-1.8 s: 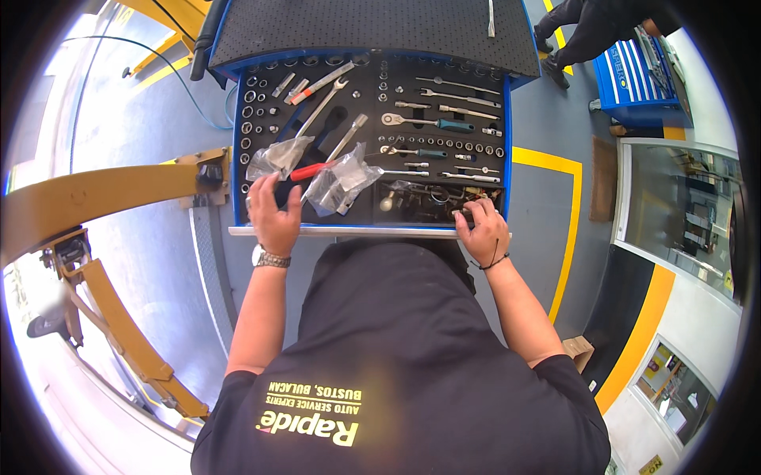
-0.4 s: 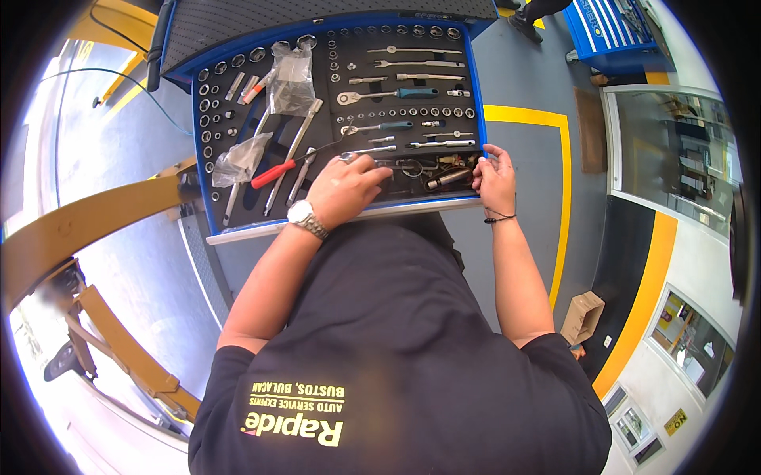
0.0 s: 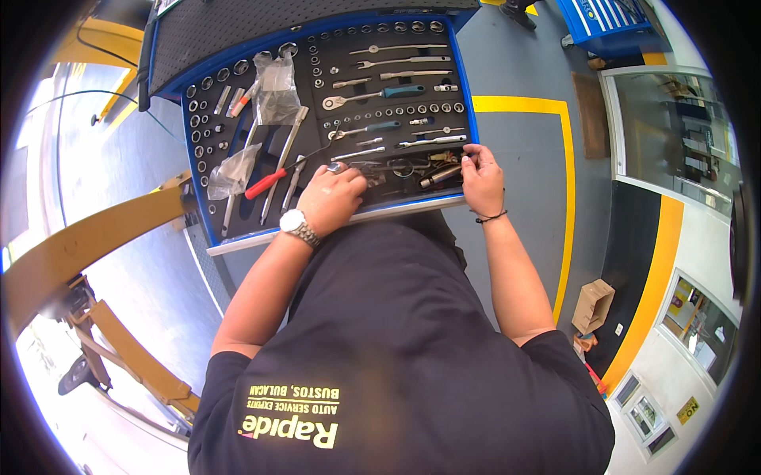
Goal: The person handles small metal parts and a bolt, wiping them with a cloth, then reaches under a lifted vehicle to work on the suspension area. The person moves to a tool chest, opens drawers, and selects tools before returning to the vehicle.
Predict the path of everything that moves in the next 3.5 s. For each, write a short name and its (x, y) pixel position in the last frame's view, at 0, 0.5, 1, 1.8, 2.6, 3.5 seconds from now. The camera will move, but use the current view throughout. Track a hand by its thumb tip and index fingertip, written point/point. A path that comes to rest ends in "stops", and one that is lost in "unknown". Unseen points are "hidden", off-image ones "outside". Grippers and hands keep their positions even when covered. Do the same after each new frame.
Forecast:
left hand: (358, 195)/(359, 190) (351, 209)/(350, 191) (369, 217)/(371, 196) (347, 185)/(347, 175) (329, 201)/(328, 192) (325, 195)/(321, 183)
right hand: (465, 156)/(465, 150) (467, 156)/(464, 151) (466, 157)/(463, 152) (459, 160)/(459, 156) (437, 176)/(440, 165) (438, 172)/(442, 166)

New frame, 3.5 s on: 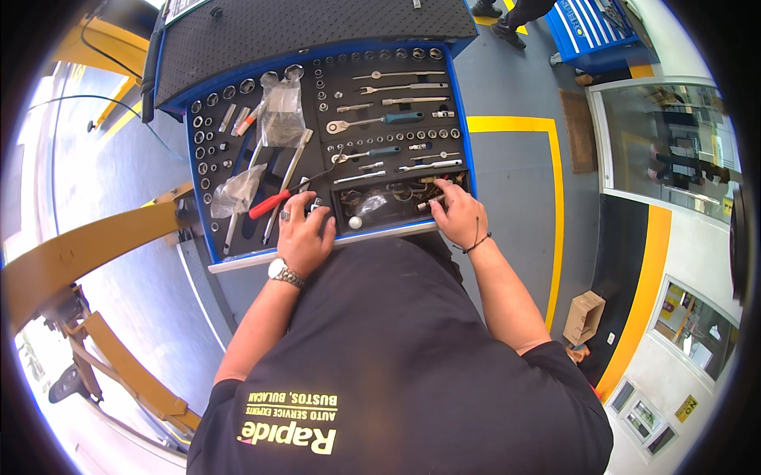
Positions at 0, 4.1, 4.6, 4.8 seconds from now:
left hand: (330, 221)/(326, 210) (508, 163)/(508, 159) (572, 227)/(571, 221) (581, 247)/(580, 240)
right hand: (435, 200)/(439, 193) (512, 248)/(499, 253) (527, 285)/(513, 282) (531, 303)/(520, 301)

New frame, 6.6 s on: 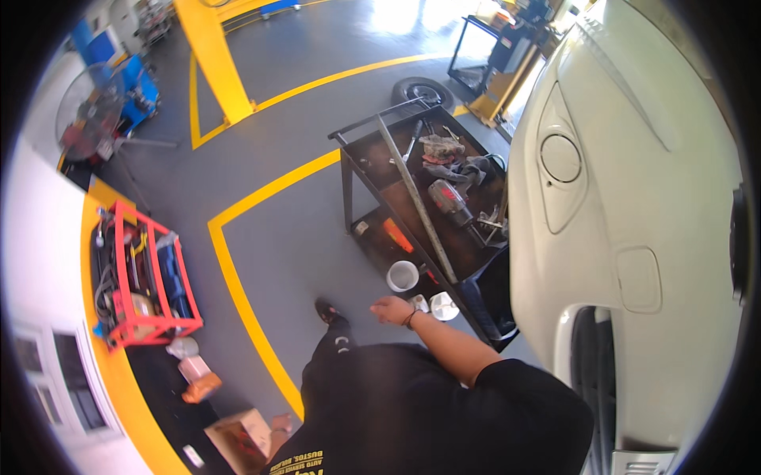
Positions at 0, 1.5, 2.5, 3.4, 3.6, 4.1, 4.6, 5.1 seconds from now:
left hand: (290, 413)/(290, 413) (255, 238)/(251, 241) (416, 386)/(418, 379) outside (539, 464)/(538, 459) (594, 438)/(591, 433) (643, 450)/(642, 448) (654, 439)/(657, 434)
right hand: (372, 308)/(375, 309) (364, 147)/(367, 142) (358, 445)/(359, 443) outside outside outside outside outside

